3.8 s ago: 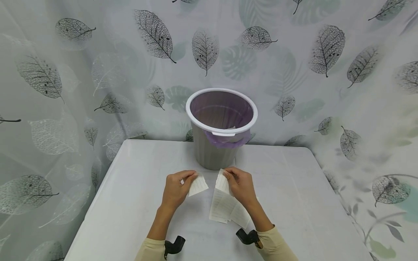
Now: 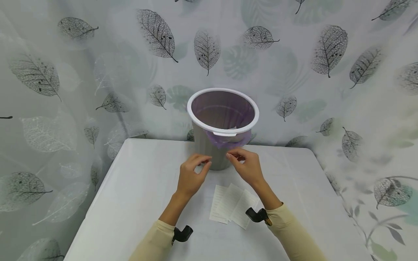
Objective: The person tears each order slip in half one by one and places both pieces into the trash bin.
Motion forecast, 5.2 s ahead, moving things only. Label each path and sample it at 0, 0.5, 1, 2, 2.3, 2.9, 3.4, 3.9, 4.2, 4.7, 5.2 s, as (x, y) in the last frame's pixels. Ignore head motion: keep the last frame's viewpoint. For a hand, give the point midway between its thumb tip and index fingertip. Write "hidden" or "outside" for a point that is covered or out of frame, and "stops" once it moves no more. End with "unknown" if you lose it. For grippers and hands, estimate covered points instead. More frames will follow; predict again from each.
white printed order slip: (217, 204) (217, 204) (217, 204) (217, 206) (214, 203) (210, 196) (208, 197) (209, 195) stops
left hand: (213, 161) (214, 178) (209, 194) (210, 194) (211, 192) (209, 187) (209, 188) (210, 186) stops
right hand: (229, 156) (223, 177) (220, 190) (219, 193) (218, 188) (216, 184) (213, 185) (212, 183) stops

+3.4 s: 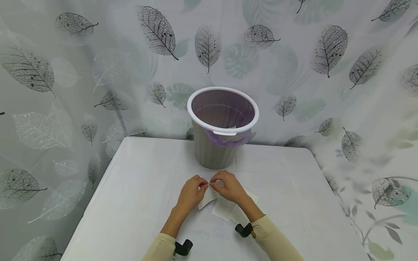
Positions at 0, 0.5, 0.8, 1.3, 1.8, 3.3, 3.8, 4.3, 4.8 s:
white printed order slip: (208, 196) (209, 194) (209, 193) (210, 192) (209, 191) (209, 189) stops
right hand: (212, 184) (211, 182) (212, 182) (212, 181) (211, 180) (212, 179) (212, 179) (214, 176) (215, 175)

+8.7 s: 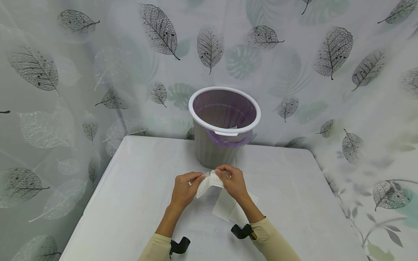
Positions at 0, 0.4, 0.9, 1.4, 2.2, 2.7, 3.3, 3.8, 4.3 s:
white printed order slip: (209, 181) (209, 181) (208, 181) (205, 185) (204, 185) (203, 185) (203, 185) stops
right hand: (217, 171) (217, 171) (217, 171) (220, 170) (221, 170) (221, 170) (221, 170) (223, 170) (227, 169)

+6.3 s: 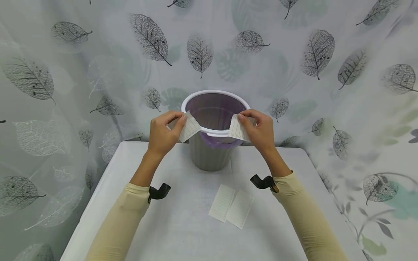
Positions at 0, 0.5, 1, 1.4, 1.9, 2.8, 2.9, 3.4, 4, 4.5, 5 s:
white printed order slip: (189, 127) (199, 115) (202, 110) (206, 108) hidden hidden hidden hidden hidden hidden hidden
torn half of white order slip: (237, 128) (231, 120) (229, 118) (227, 114) hidden hidden hidden hidden hidden hidden hidden
white printed order slip: (222, 202) (222, 202) (222, 202) (222, 202) (222, 202) (222, 202) (222, 202) (222, 202) (219, 205) (210, 195) (203, 192)
left hand: (188, 117) (198, 106) (203, 102) (208, 101) (209, 107) (197, 158) (201, 168) (209, 201) (208, 203) (206, 188) (203, 182)
right hand: (241, 116) (234, 108) (231, 107) (227, 105) (226, 109) (247, 146) (239, 155) (224, 188) (223, 194) (215, 185) (209, 177)

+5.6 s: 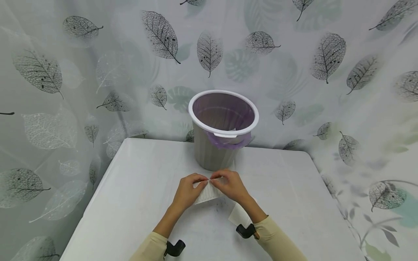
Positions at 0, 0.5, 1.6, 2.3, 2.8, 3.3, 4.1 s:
white printed order slip: (210, 191) (210, 191) (213, 183) (212, 180) stops
left hand: (210, 181) (210, 181) (212, 175) (211, 172) (212, 172) (212, 172) (208, 170)
right hand: (212, 180) (213, 180) (213, 174) (213, 170) (212, 170) (214, 169) (217, 168)

